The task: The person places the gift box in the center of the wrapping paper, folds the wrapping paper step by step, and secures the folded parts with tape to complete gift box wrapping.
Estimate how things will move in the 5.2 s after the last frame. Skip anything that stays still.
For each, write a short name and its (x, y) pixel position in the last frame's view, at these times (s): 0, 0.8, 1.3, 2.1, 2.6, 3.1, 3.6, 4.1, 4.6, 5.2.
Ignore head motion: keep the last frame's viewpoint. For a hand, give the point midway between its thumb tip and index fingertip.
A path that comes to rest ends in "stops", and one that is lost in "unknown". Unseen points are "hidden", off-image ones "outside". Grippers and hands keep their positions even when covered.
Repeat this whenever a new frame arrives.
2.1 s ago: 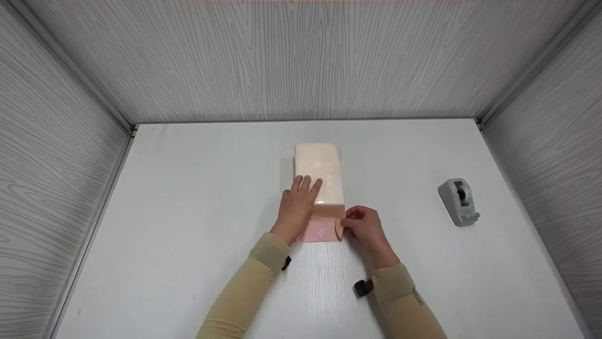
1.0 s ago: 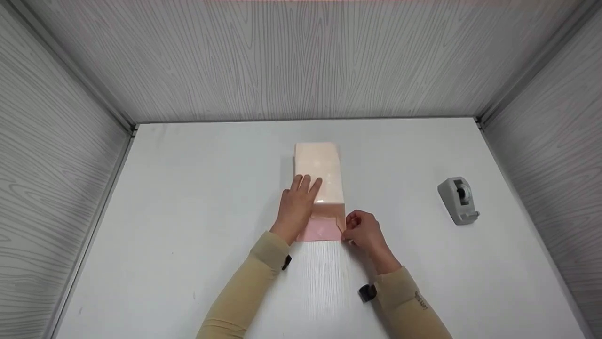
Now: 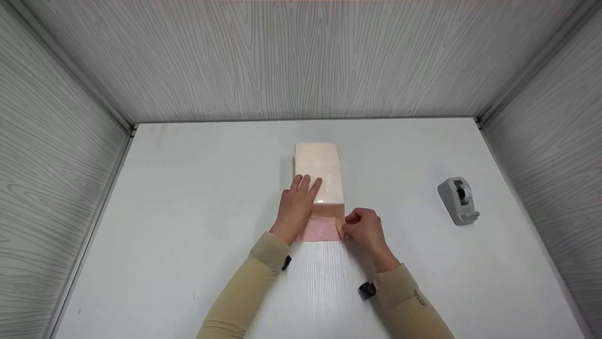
right hand: (342, 220) (334, 218) (325, 223) (323, 228) (326, 229) (322, 233) (317, 241) (311, 256) (320, 244) (315, 247)

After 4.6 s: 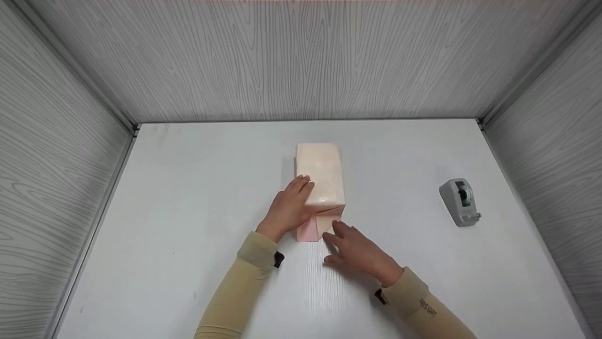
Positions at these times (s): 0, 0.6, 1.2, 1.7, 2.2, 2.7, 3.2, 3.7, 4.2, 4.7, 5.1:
left hand: (309, 192) (308, 192) (307, 192) (306, 192) (307, 192) (308, 192) (306, 190) (291, 193) stops
right hand: (321, 244) (316, 247) (328, 202) (327, 203) (326, 203) (327, 199) (327, 197) (326, 191) stops

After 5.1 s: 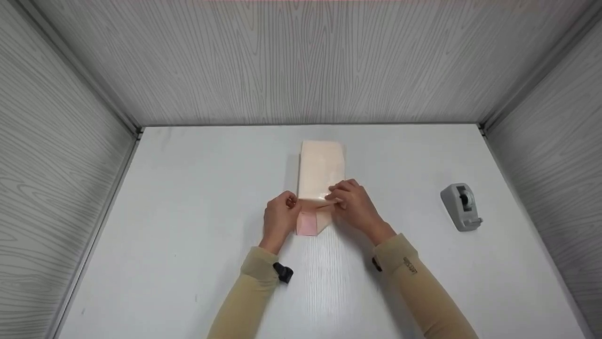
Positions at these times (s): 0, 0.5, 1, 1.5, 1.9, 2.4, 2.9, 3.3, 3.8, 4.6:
left hand: (295, 198) (293, 205) (292, 212) (291, 215) (293, 219) (295, 219) (304, 216) (308, 216) (310, 221) (317, 224)

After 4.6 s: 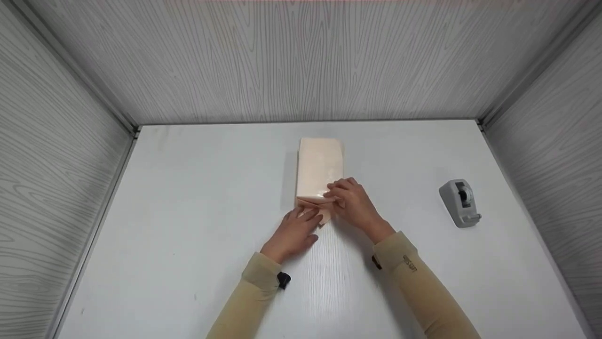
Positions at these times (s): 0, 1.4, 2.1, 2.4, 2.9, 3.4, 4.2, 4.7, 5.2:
left hand: (316, 222) (316, 230) (306, 223) (314, 233) (314, 233) (313, 239) (316, 230) (318, 225) (322, 221)

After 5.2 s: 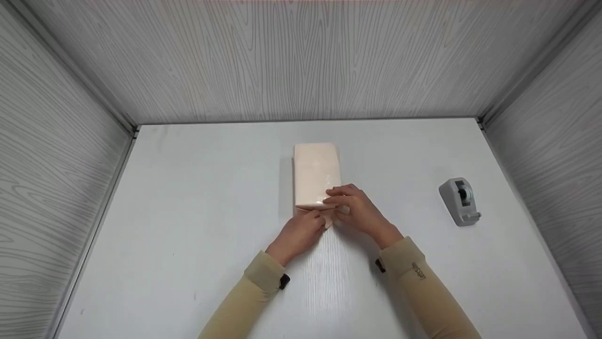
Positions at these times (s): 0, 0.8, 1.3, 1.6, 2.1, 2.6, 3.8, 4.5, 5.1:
left hand: (321, 220) (318, 202) (319, 199) (316, 199) (317, 202) (319, 202) (318, 192) (311, 194) (307, 199)

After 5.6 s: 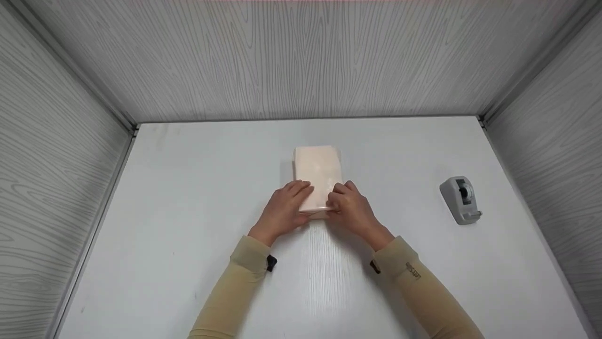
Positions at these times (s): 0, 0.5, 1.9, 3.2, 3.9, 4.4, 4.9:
right hand: (326, 205) (326, 204) (327, 204) (484, 200) (474, 206) (469, 203) (472, 201)

